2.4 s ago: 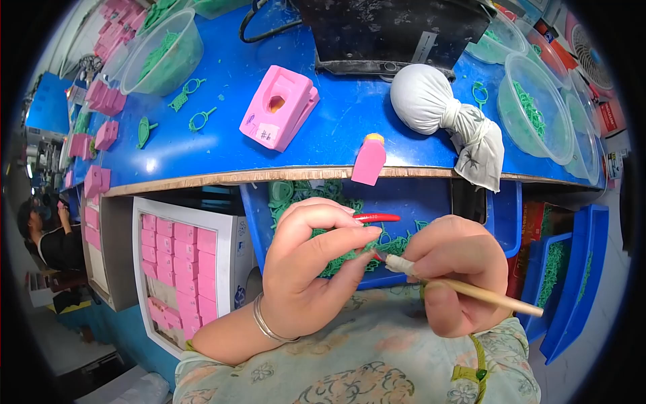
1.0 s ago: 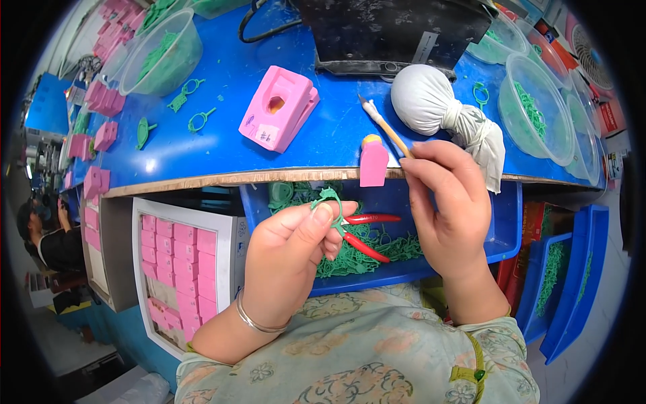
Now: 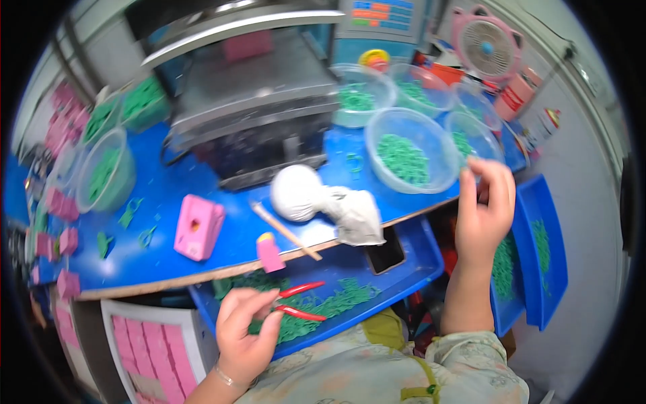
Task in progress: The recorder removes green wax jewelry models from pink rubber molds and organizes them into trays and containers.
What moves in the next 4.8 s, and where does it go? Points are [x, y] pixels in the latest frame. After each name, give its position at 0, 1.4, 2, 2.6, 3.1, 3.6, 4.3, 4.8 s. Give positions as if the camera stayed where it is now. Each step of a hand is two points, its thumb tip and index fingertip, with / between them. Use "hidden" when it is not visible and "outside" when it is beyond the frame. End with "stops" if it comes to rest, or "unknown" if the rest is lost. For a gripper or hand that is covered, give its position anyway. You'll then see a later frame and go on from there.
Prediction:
pink rubber mold marked #4: [199, 227] [247, 299] [296, 305] [312, 341] [303, 331] [303, 319] [291, 324] [292, 322]
pink mold insert with yellow tip: [270, 252] [298, 343] [315, 289] [302, 328] hidden hidden hidden hidden
left hand: [278, 314]/[271, 292] [207, 265]/[266, 268] [294, 306]/[293, 268] [302, 335]/[303, 304] [311, 331]/[303, 304] [302, 318]/[282, 288] [290, 302]/[276, 279] [292, 306]/[281, 283]
right hand: [454, 176]/[462, 167] [301, 329]/[292, 324] [342, 291]/[331, 272] [301, 333]/[321, 300] [296, 313]/[314, 295] [307, 313]/[305, 280] [293, 335]/[295, 316] [294, 332]/[297, 311]

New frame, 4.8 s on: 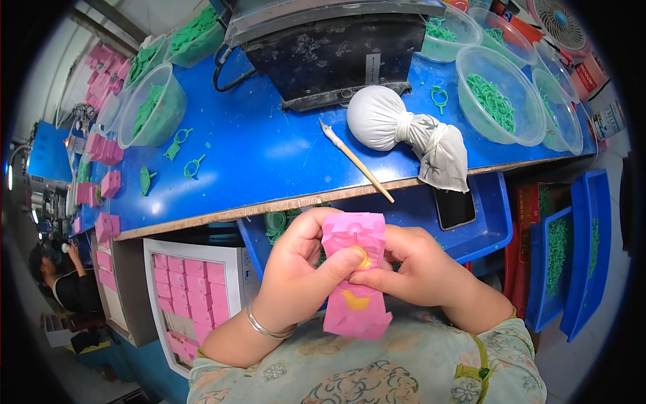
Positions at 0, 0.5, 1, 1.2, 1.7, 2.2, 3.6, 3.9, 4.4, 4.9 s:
pink rubber mold marked #4: [354, 273] [354, 270] [351, 272] [357, 279] [355, 238] [356, 247] [270, 193] [184, 203] [240, 161] [332, 242]
clear plastic plate: hidden hidden hidden hidden hidden hidden [333, 22] [356, 199] [320, 258] [342, 234]
pink rubber mold with handwritten label: hidden hidden hidden hidden hidden hidden outside [367, 131] [267, 153] [236, 145]
left hand: [357, 253]/[348, 223] [342, 233]/[348, 217] [341, 239]/[347, 215] [355, 258]/[361, 220] [337, 236]/[347, 194] [359, 272]/[352, 213] [283, 226]/[253, 165] [249, 232]/[155, 161] [276, 192]/[219, 133] [331, 259]/[335, 261]
right hand: [352, 284]/[358, 259] [351, 289]/[360, 269] [348, 288]/[359, 268] [352, 286]/[356, 259] [380, 258]/[382, 218] [364, 265]/[385, 218] [432, 36]/[379, 74] [442, 244]/[373, 186] [377, 303]/[338, 268] [375, 297]/[344, 279]

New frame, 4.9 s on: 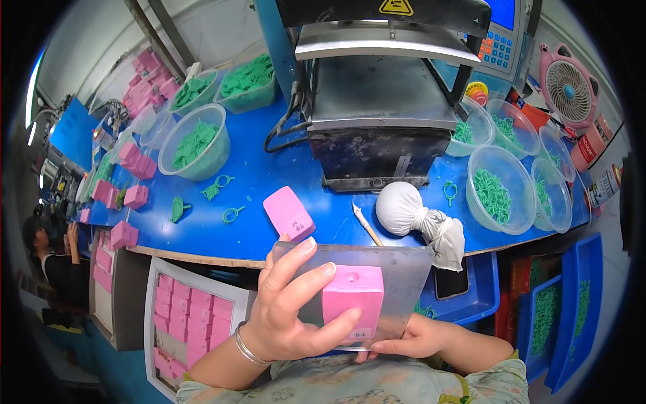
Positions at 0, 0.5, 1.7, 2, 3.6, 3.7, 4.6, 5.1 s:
pink rubber mold marked #4: [353, 301] [353, 268] hidden hidden hidden hidden hidden hidden
clear plastic plate: [353, 295] [359, 299] [386, 113] [388, 116] hidden hidden hidden hidden
pink rubber mold with handwritten label: [289, 213] [289, 213] [286, 217] [286, 217] [173, 344] [176, 342] hidden hidden
pink rubber mold with yellow core: hidden hidden hidden hidden [159, 362] [159, 362] [159, 357] [153, 312]
left hand: [348, 313]/[356, 314] [351, 312]/[347, 271] [302, 232]/[275, 208] [303, 235]/[273, 209] [184, 346]/[162, 340] [181, 341]/[169, 337] [183, 371]/[173, 356] [157, 319]/[145, 308]
right hand: [374, 348]/[350, 331] [377, 352]/[350, 319] [447, 123]/[413, 135] [437, 125]/[405, 143] [468, 111]/[460, 114] unknown

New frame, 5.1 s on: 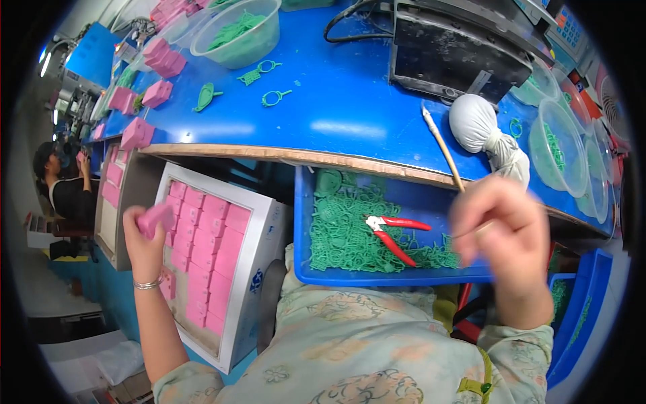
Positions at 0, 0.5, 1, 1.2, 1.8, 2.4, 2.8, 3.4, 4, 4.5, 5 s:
pink rubber mold with yellow core: [156, 218] [433, 245] [392, 251] [392, 242] [367, 209] [395, 234] [374, 211] [359, 246] [372, 251] [372, 257] [388, 243]
pink mold insert with round yellow plug: hidden hidden [385, 255] [384, 250] [425, 149] stops
green wax ring model with square top: hidden hidden hidden hidden hidden hidden [331, 208] [351, 227] [367, 241] stops
left hand: [161, 228]/[148, 216] [402, 277]/[425, 228] [383, 269]/[374, 244] [372, 264]/[366, 240] [320, 194]/[346, 205] [374, 253]/[386, 207] [301, 215]/[347, 168] [316, 176]/[368, 199] [317, 179]/[376, 213] [317, 181]/[396, 212] [354, 196]/[371, 201]
right hand: [464, 236]/[462, 232] [378, 283]/[397, 244] [383, 263]/[384, 272] [391, 259]/[382, 274] [437, 168]/[407, 191] [371, 247]/[381, 229] [402, 239]/[388, 244] [370, 271]/[378, 211] [380, 244]/[379, 231] [390, 236]/[392, 235] [378, 247]/[387, 235]

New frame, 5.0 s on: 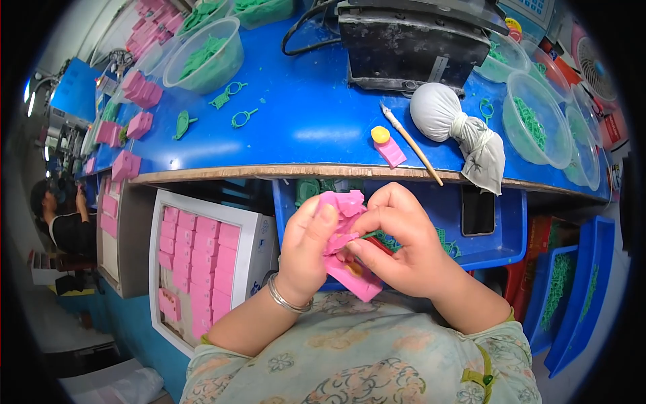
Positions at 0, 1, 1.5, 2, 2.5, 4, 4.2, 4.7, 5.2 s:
pink rubber mold with yellow core: [346, 244] [347, 240] [348, 245] [344, 242] [310, 206] [331, 127] stops
green wax ring model with square top: [339, 246] [340, 241] [343, 244] [350, 243] [405, 211] [383, 226] [367, 218] [245, 126] [245, 126]
left hand: [323, 203]/[343, 205] [331, 202]/[349, 187] [327, 207]/[349, 191] [326, 219]/[341, 190] [295, 216]/[282, 151] [385, 249]/[390, 201] [362, 230]/[366, 190] [230, 114]/[226, 100] outside
right hand: [353, 249]/[360, 235] [360, 259]/[351, 237] [356, 251]/[359, 241] [370, 254]/[368, 236] [410, 227]/[401, 236] [378, 252]/[367, 240] [376, 250]/[368, 235] [364, 240]/[366, 233] [358, 245]/[363, 238]

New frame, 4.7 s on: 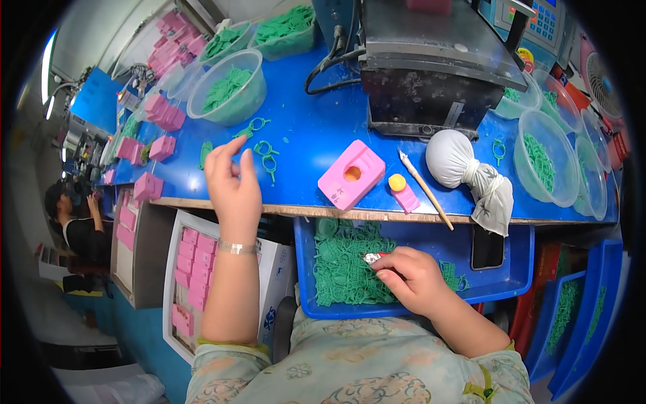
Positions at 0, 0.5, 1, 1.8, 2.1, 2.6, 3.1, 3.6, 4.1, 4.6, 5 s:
pink rubber mold with yellow core: [351, 175] [351, 175] [351, 175] [347, 216] [304, 234] [336, 256] [355, 267] [377, 290] [383, 291] [358, 270] [365, 276]
pink mold insert with round yellow plug: [403, 193] [403, 193] [403, 193] [403, 193] [403, 193] [403, 193] [403, 193] [403, 193] [403, 193] [401, 197] [374, 253]
white cloth powder pouch: [469, 172] [469, 172] [469, 172] [469, 172] [469, 172] [451, 230] [402, 242] [461, 173] stops
left hand: [254, 152]/[251, 138] outside outside [357, 242]/[341, 190] [277, 204]/[302, 202] [316, 213]/[352, 220] [322, 207]/[382, 213] [337, 241]/[417, 226] [389, 287]/[393, 242] [348, 266]/[349, 241] [349, 267]/[354, 238]
right hand: [378, 275]/[379, 268] [372, 279]/[377, 273] [375, 277]/[377, 273] [391, 236]/[396, 195] [367, 298]/[361, 279] [445, 251]/[440, 237] [429, 259]/[415, 241] [390, 270]/[401, 230] [390, 275]/[398, 250] [412, 206]/[420, 196] [397, 262]/[392, 249]

